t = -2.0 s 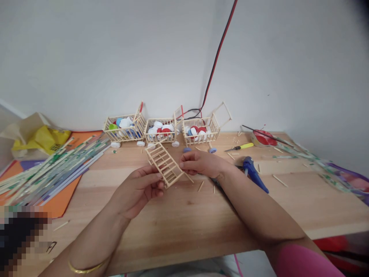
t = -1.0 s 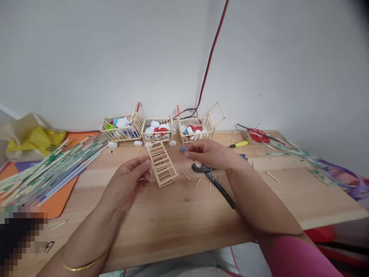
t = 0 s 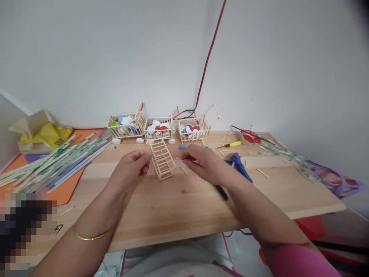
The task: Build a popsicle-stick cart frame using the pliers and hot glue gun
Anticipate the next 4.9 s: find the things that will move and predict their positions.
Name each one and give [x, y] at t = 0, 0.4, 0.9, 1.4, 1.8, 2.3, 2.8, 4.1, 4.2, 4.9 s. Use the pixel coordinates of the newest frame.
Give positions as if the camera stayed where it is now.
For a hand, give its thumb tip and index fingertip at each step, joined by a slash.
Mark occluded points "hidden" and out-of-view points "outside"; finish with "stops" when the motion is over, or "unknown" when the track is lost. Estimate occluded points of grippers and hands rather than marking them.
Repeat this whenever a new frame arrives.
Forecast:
short wooden stick: [179, 158] [163, 166] [174, 156] [165, 166] [187, 164] [181, 170] [163, 164] [165, 167] stops
left hand: [154, 154]/[148, 163] [160, 171]/[153, 179] [161, 170]/[156, 175] [162, 170]/[158, 174] [162, 169]/[155, 174] [161, 170]/[156, 175] [158, 172]/[156, 175] [162, 172]/[159, 173] [162, 172]/[159, 174] [160, 169]/[157, 174]
right hand: [187, 160]/[183, 162] [168, 165]/[166, 169] [178, 155]/[174, 157] [171, 166]/[168, 167] [194, 163]/[194, 165] [188, 171]/[189, 173] [172, 164]/[169, 168] [172, 169]/[175, 175] [171, 169]/[174, 175] [170, 167]/[176, 172]

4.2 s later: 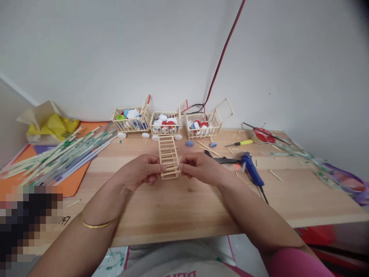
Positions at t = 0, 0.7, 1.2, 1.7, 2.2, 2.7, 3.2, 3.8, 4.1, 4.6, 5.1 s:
right hand: [179, 168]/[182, 174] [177, 165]/[184, 171] [176, 167]/[183, 171] [178, 163]/[182, 170] [179, 165]/[182, 170] [180, 163]/[183, 168] [180, 164]/[184, 169] [180, 163]/[183, 169] [177, 169]/[182, 170] [179, 167]/[177, 167] [186, 156]/[187, 158]

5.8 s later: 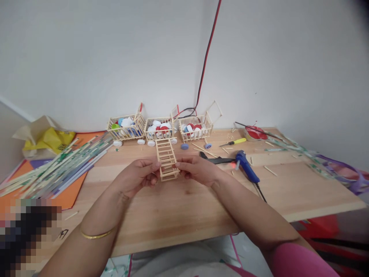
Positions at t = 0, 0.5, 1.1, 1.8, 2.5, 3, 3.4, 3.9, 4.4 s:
blue hot glue gun: [246, 165] [246, 165] [246, 165] [246, 165] [246, 165] [246, 165] [248, 166] [258, 159] [232, 203]
short wooden stick: [168, 165] [168, 165] [169, 165] [146, 168] [172, 218] [195, 207] [195, 198] [190, 192] [183, 182]
left hand: [163, 165]/[162, 172] [163, 166]/[162, 173] [163, 166]/[163, 173] [147, 162]/[148, 161] [179, 218]/[181, 226] [198, 210]/[198, 212] [197, 208]/[195, 208] [193, 201]/[190, 202] [181, 189]/[184, 188]
right hand: [174, 164]/[174, 169] [176, 164]/[173, 166] [176, 161]/[175, 166] [175, 163]/[176, 168] [199, 156]/[192, 159] [200, 207]/[194, 212] [240, 171]/[245, 160] [248, 168]/[249, 164] [213, 220]/[213, 205]

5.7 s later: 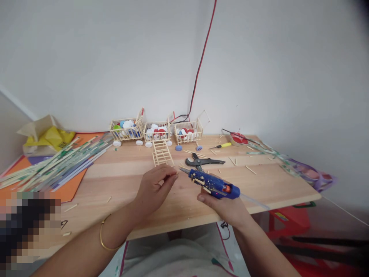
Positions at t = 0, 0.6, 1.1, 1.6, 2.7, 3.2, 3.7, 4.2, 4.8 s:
blue hot glue gun: [213, 184] [214, 184] [213, 186] [213, 183] [212, 182] [211, 180] [206, 177] [199, 180] [191, 182]
short wooden stick: [177, 172] [178, 175] [178, 176] [179, 176] [179, 177] [180, 177] [177, 174] [159, 159] [159, 161]
left hand: [175, 176]/[178, 176] [178, 178]/[180, 183] [181, 178]/[179, 184] [182, 181]/[181, 186] [182, 180]/[181, 184] [183, 183]/[183, 185] [179, 178]/[180, 181] [161, 160]/[163, 160] [159, 158]/[158, 167]
right hand: [196, 195]/[195, 182] [197, 194]/[199, 184] [198, 195]/[207, 193] [198, 191]/[204, 187] [198, 190]/[202, 186] [201, 190]/[204, 196] [198, 187]/[202, 194] unknown

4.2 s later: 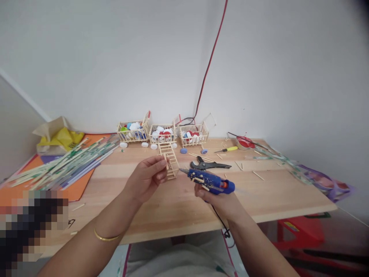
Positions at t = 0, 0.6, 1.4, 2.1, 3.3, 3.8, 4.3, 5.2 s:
blue hot glue gun: [206, 184] [198, 187] [199, 186] [207, 168] [243, 168] stops
short wooden stick: [166, 162] [165, 163] [165, 163] [161, 161] [170, 170] [170, 171] [180, 153] [169, 166]
left hand: [168, 163]/[170, 163] [165, 161]/[164, 170] [166, 161]/[164, 170] [163, 160]/[161, 169] [171, 166]/[166, 173] [170, 167]/[166, 175] [160, 154]/[154, 166] [168, 171]/[164, 174]

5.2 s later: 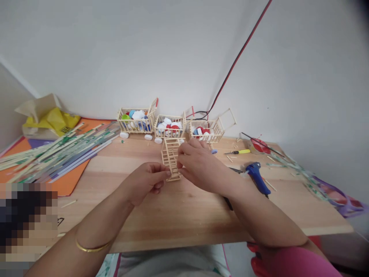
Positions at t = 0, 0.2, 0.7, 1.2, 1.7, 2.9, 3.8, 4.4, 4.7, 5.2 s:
short wooden stick: [176, 168] [175, 169] [174, 169] [173, 170] [181, 173] stops
left hand: [175, 175]/[170, 177] [176, 175]/[170, 177] [176, 175]/[169, 177] [176, 175]/[171, 176] [176, 175]/[175, 176] [178, 176]/[181, 173] [178, 177]/[181, 171] [178, 177]/[180, 173] [177, 177]/[179, 174] [178, 177]/[178, 176]
right hand: [180, 165]/[183, 169] [178, 166]/[181, 170] [177, 167]/[180, 171] [179, 165]/[179, 169] [191, 165]/[192, 170] [188, 171]/[178, 170] [189, 170]/[188, 172] [189, 171]/[189, 164] [190, 173]/[189, 169] [190, 174]/[188, 170]

